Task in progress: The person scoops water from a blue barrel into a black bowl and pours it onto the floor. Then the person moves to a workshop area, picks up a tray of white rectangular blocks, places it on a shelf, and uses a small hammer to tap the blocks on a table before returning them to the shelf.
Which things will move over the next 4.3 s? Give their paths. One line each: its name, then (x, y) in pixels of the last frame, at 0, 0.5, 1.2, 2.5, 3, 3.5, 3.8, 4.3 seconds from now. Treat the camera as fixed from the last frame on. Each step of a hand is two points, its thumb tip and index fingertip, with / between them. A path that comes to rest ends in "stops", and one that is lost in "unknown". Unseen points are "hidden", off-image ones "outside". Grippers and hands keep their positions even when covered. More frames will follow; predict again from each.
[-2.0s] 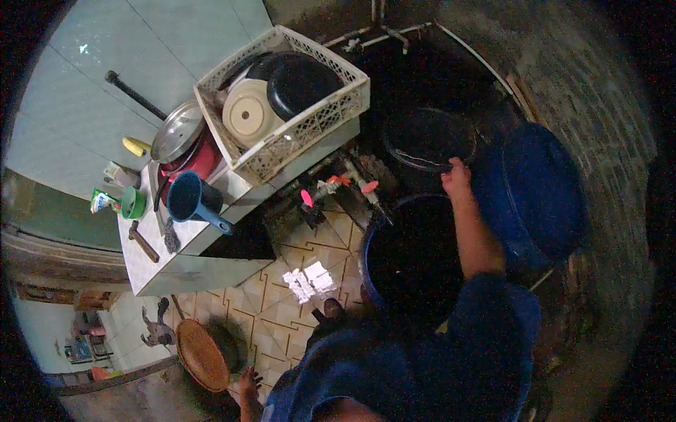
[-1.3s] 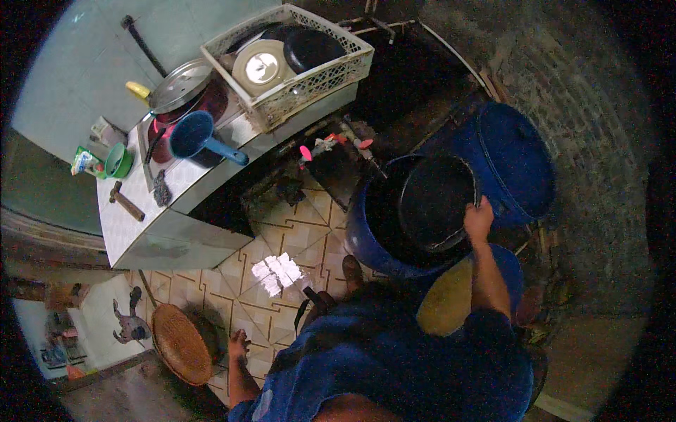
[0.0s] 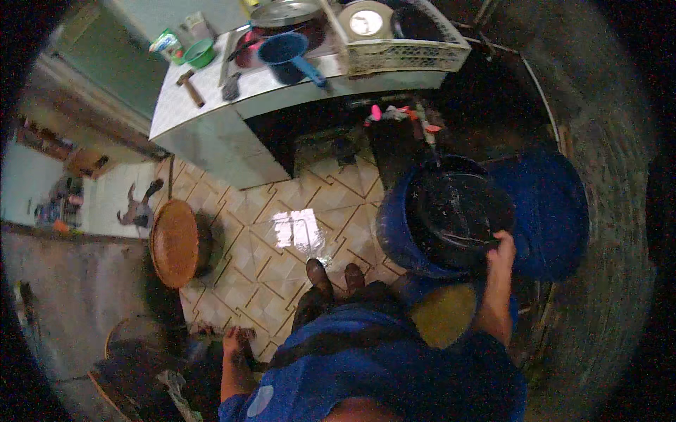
black plastic bucket: (461, 216) (413, 202) (175, 292) (177, 252) (420, 191) (471, 221) (458, 219) (474, 219)
left hand: (238, 328)/(239, 327) (253, 340)/(255, 340) (280, 403)/(278, 399) (282, 384)/(286, 383) (265, 357)/(269, 357) (262, 349)/(264, 350) (270, 361)/(273, 362) (266, 357)/(269, 357)
right hand: (497, 238)/(501, 230) (467, 212)/(467, 193) (168, 277)/(167, 271) (195, 243)/(188, 237) (464, 209)/(482, 191) (489, 227)/(500, 216) (472, 229)/(482, 217) (504, 228)/(506, 225)

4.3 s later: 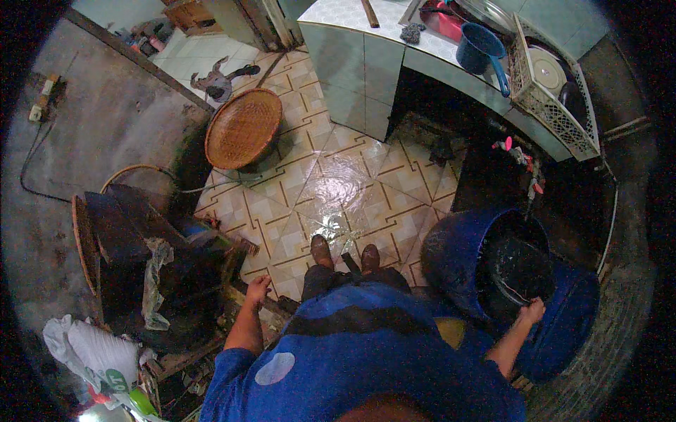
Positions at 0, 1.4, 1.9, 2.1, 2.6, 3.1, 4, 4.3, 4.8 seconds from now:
black plastic bucket: (520, 273) (209, 185) (190, 174) (200, 172) (209, 213) (234, 240) (276, 315) (300, 346) (372, 392)
left hand: (269, 277)/(269, 278) (251, 325)/(257, 322) (275, 326)/(279, 323) (283, 317)/(287, 313) (335, 282)/(340, 283) (400, 236)/(402, 235) (386, 160)/(392, 163) (385, 157)/(385, 159) (398, 186)/(403, 190)
right hand: (537, 297)/(538, 297) (218, 167)/(217, 158) (187, 155)/(185, 150) (196, 158)/(196, 152) (201, 210)/(200, 202) (217, 236)/(215, 230) (279, 289)/(276, 294) (295, 338)/(289, 337) (362, 387)/(353, 386)

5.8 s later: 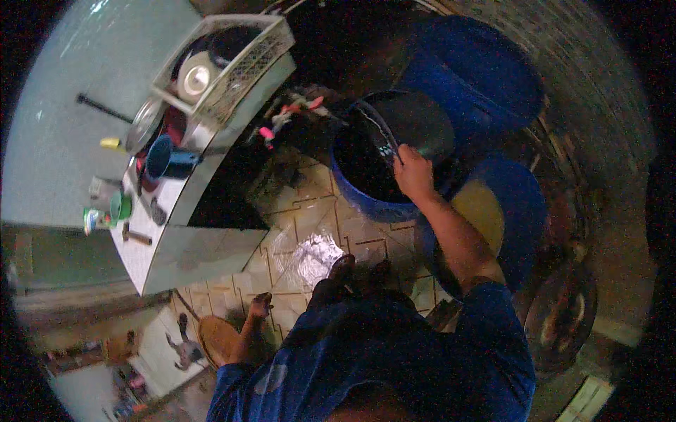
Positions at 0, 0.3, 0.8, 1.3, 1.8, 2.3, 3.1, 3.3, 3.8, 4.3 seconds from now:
black plastic bucket: (406, 130) (392, 150) (402, 146) (444, 246) (416, 381) (415, 377) (438, 324) (433, 325) (400, 287) (389, 190)
left hand: (266, 293)/(271, 294) (277, 327)/(277, 327) (255, 284)/(256, 284) (261, 267)/(265, 267) (288, 262)/(289, 259) (284, 282)/(283, 279) (264, 312)/(264, 309) (259, 314)/(261, 313) (255, 297)/(255, 291) (245, 293)/(245, 291)
right hand: (397, 158)/(402, 154) (381, 161)/(387, 157) (440, 139)/(451, 140) (486, 296)/(494, 286) (420, 406)/(424, 404) (434, 386)/(435, 388) (445, 332)/(453, 333) (432, 327)/(442, 327) (405, 308)/(411, 313) (417, 223)/(424, 230)

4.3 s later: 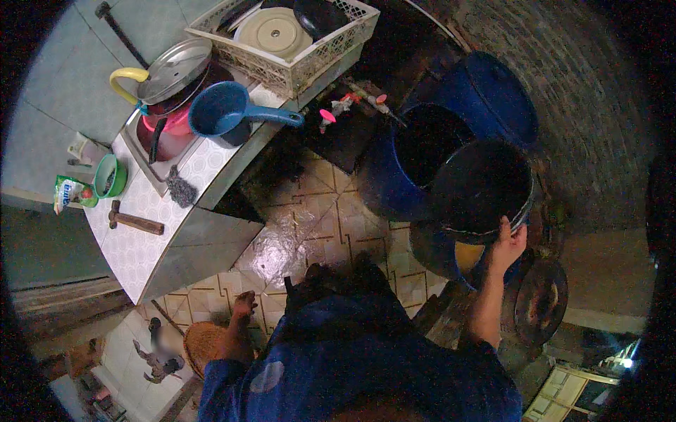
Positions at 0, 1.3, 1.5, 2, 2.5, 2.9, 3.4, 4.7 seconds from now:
black plastic bucket: (482, 191) (446, 142) (464, 123) (457, 67) (448, 60) (449, 51) (454, 134) (437, 157)
left hand: (257, 295)/(254, 292) (280, 282)/(279, 282) (281, 285)/(282, 284) (283, 280)/(283, 280) (290, 285)/(291, 288) (293, 282)/(290, 280) (286, 282)/(285, 283) (299, 347)/(301, 347)
right hand: (506, 217)/(508, 223) (473, 146)/(474, 141) (496, 125)/(496, 118) (482, 63)/(483, 59) (461, 60)/(462, 54) (471, 81)/(473, 79) (474, 146)/(475, 142) (491, 151)/(490, 139)

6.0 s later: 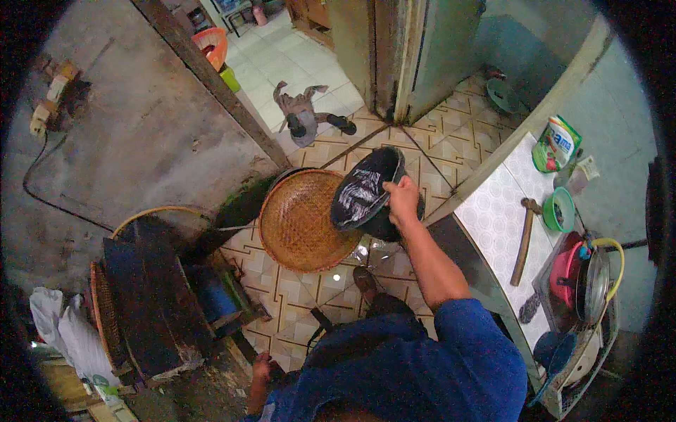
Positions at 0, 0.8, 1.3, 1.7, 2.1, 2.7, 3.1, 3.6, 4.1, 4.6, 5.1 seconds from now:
black plastic bucket: (377, 195) (425, 132) (432, 134) (416, 143) (378, 195) (385, 178) (382, 163) (375, 169) (361, 183) (327, 207) (353, 203)
left hand: (271, 351)/(272, 354) (278, 356)/(283, 356) (266, 334)/(269, 336) (262, 336)/(269, 337) (255, 328)/(259, 330) (206, 247)/(198, 234) (176, 93)/(159, 71) (171, 98)/(143, 87) (172, 101)/(144, 88) (174, 101)/(147, 86) (183, 92)/(158, 75)
right hand: (386, 185)/(396, 189) (421, 125)/(428, 122) (417, 134)/(421, 131) (403, 155)/(409, 154) (393, 199)/(404, 198) (389, 177)/(396, 170) (396, 158)/(405, 152) (387, 171)/(397, 167) (366, 190)/(371, 183) (331, 216)/(335, 210) (366, 224)/(369, 217)

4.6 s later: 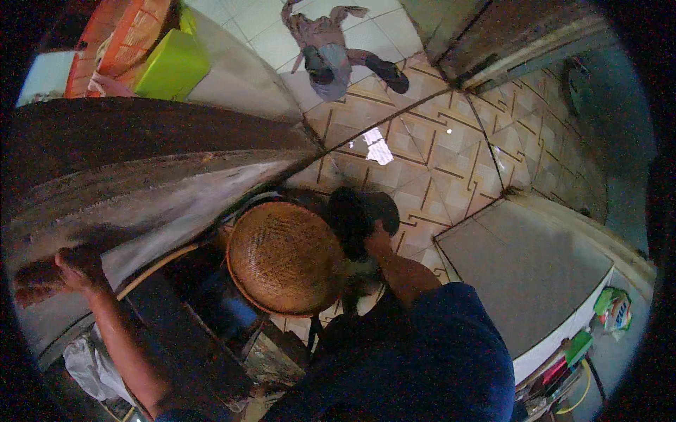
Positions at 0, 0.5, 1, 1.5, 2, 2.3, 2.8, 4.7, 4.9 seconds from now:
black plastic bucket: (364, 218) (407, 253) (414, 353) (402, 393) (388, 402) outside outside (313, 395) (290, 377)
left hand: (74, 249)/(24, 267) (74, 222)/(17, 252) (80, 205)/(38, 221) (288, 249)/(296, 249) (367, 315)/(380, 307) (406, 346)/(412, 327) (443, 366)/(452, 350) (454, 369)/(450, 374) (448, 384)/(447, 383)
right hand: (369, 235)/(374, 224) (416, 283)/(422, 276) (416, 373)/(423, 369) (394, 406)/(398, 408) (383, 410)/(383, 411) outside outside (301, 399)/(296, 396) (280, 384)/(272, 380)

